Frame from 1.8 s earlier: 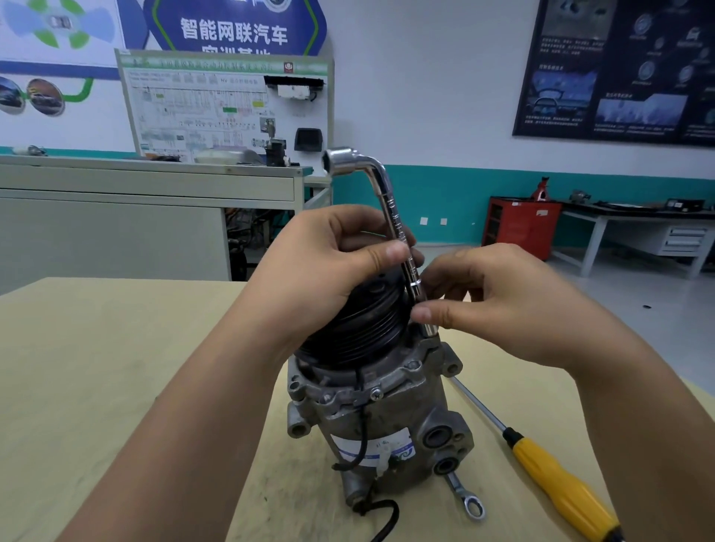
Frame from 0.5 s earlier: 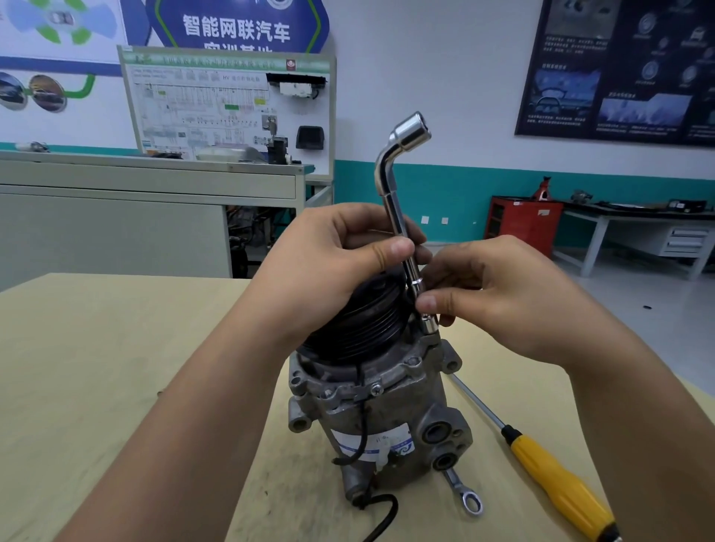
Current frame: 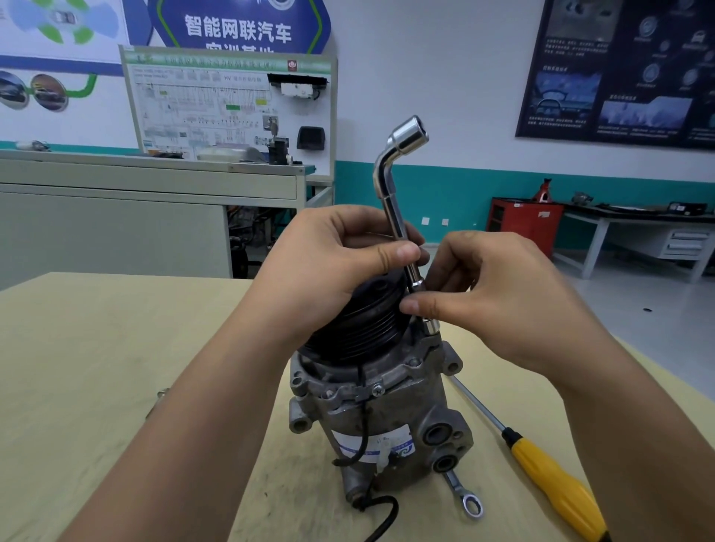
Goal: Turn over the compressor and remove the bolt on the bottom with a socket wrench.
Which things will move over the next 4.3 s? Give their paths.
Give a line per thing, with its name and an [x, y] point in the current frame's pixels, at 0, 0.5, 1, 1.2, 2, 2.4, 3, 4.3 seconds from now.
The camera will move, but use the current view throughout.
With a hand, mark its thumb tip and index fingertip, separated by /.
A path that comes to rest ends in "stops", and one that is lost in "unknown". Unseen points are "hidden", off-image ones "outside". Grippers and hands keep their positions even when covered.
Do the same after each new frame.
left hand: [425, 253]/[433, 241] [426, 252]/[435, 235] [424, 251]/[428, 238] [422, 249]/[427, 237] [424, 240]/[418, 229] [413, 242]/[433, 235] [427, 251]/[415, 242] [417, 239]/[439, 216]
right hand: [397, 306]/[425, 294] [404, 302]/[410, 299] [391, 295]/[404, 294] [402, 296]/[402, 301] [394, 300]/[410, 292] [405, 295]/[394, 285] [399, 299]/[412, 288] [402, 299]/[397, 290]

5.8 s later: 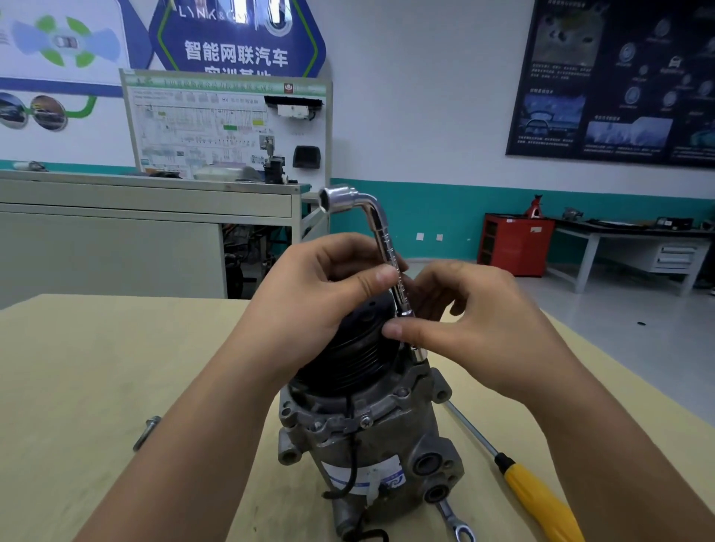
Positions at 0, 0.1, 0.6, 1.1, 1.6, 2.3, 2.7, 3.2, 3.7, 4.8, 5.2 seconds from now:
left hand: [395, 279]/[407, 267] [399, 278]/[399, 263] [395, 263]/[421, 256] [395, 269]/[417, 267] [405, 270]/[396, 269] [397, 268]/[404, 267] [399, 274]/[387, 266] [402, 277]/[409, 271] [405, 279]/[395, 270] [398, 280]/[415, 268] [405, 290]/[408, 272]
right hand: [381, 332]/[395, 313] [378, 333]/[403, 313] [383, 316]/[405, 322] [387, 320]/[392, 315] [385, 317]/[401, 321] [388, 328]/[399, 313] [387, 324]/[400, 324] [389, 333]/[390, 328] [377, 336]/[396, 323] [386, 327]/[382, 309] [387, 334]/[393, 316]

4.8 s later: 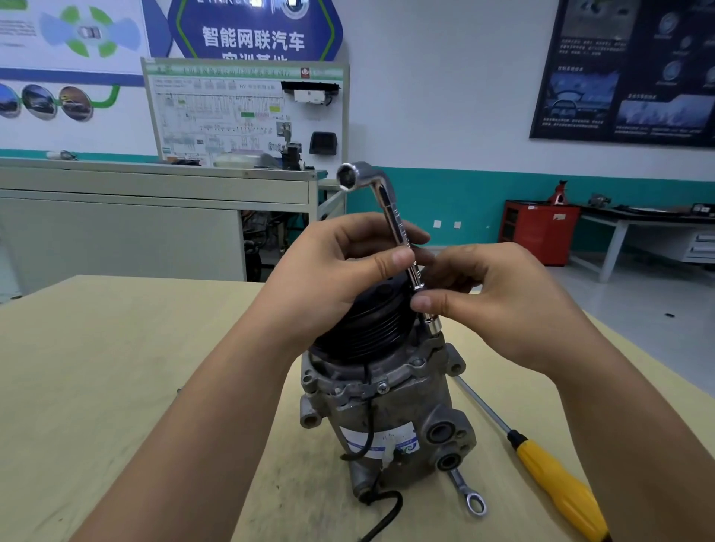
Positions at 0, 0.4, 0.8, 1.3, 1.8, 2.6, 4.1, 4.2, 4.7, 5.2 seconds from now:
chrome L-shaped socket wrench: [401, 240] [396, 237] [393, 236] [391, 244] [401, 243] [404, 238] [441, 197] [444, 198] [510, 208] [485, 220]
left hand: [415, 255]/[432, 242] [422, 263]/[425, 247] [414, 259]/[435, 243] [423, 267]/[419, 254] [414, 267]/[429, 253] [419, 261]/[430, 246] [447, 310]/[442, 277] [441, 312]/[449, 284] [451, 320]/[447, 313] [438, 294]/[443, 293]
right hand: [403, 301]/[399, 285] [403, 307]/[410, 291] [406, 304]/[398, 279] [393, 317]/[407, 294] [409, 300]/[408, 292] [405, 302]/[404, 299] [434, 252]/[440, 253] [437, 252]/[446, 254] [452, 246]/[453, 245] [438, 261]/[436, 261]

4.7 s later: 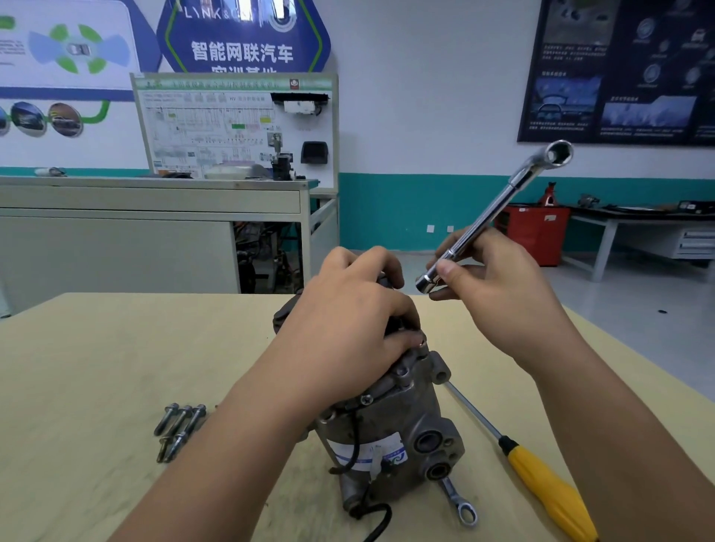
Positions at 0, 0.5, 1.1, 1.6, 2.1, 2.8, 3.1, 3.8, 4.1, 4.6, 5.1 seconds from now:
chrome L-shaped socket wrench: [488, 216] [465, 228] [441, 237] [439, 236] [437, 237] [440, 239] [463, 239] [442, 285] [451, 301] [450, 352] [431, 355]
grey compressor with black pulley: [370, 396] [370, 396] [370, 396] [370, 396] [370, 396] [370, 396] [360, 390] [364, 396] [361, 401] [357, 408] [351, 398]
silver flange bolt: [422, 345] [421, 327] [306, 270] [236, 406] hidden hidden hidden hidden hidden [201, 444] [201, 444]
left hand: [433, 329]/[431, 322] [419, 304]/[424, 302] [295, 266]/[303, 255] [235, 391]/[241, 394] [226, 433]/[205, 430] [270, 348]/[266, 359] [335, 334]/[296, 283] [314, 363]/[306, 330] [292, 346]/[304, 345] [388, 496]/[277, 353] [342, 492]/[276, 343]
right hand: [433, 255]/[434, 254] [421, 269]/[418, 269] [411, 277]/[412, 281] [410, 276]/[409, 280] [411, 277]/[410, 281] [411, 274]/[412, 279] [439, 253]/[433, 271] [435, 295]/[448, 322] [444, 312]/[452, 343] [427, 356]/[446, 384] [412, 371]/[415, 388]

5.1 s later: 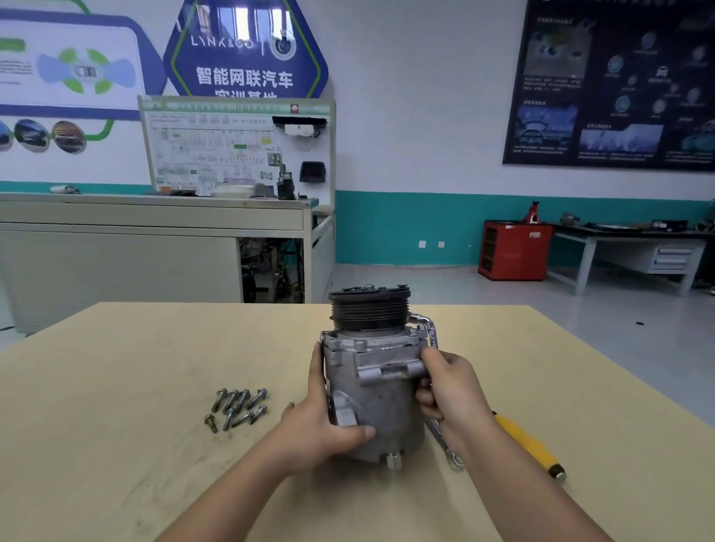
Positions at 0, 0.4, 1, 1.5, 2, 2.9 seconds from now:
chrome L-shaped socket wrench: [432, 341] [424, 331] [417, 320] [421, 324] [437, 359] [459, 318]
grey compressor with black pulley: [373, 374] [371, 362] [367, 350] [368, 352] [378, 361] [374, 360]
left hand: [375, 429]/[318, 333] [359, 405]/[315, 322] [350, 411]/[316, 333] [344, 341]/[324, 326] [386, 382]/[327, 308] [372, 382]/[332, 316]
right hand: [419, 353]/[422, 365] [411, 345]/[414, 357] [404, 335]/[410, 347] [407, 339]/[407, 350] [421, 372]/[405, 364] [474, 282]/[438, 290]

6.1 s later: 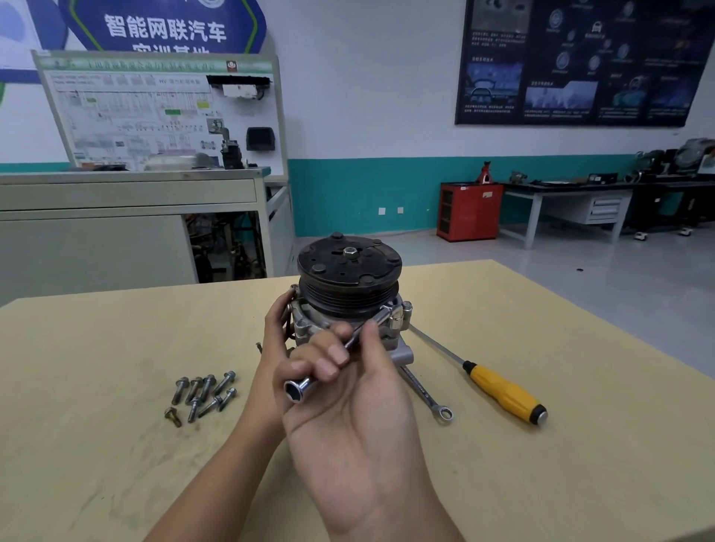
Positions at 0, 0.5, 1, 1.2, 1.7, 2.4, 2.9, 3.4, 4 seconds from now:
chrome L-shaped socket wrench: [349, 343] [368, 348] [412, 342] [428, 340] [468, 334] [449, 291] [444, 236] [456, 320] [438, 317]
right hand: [364, 315]/[336, 334] [392, 310]/[370, 348] unknown

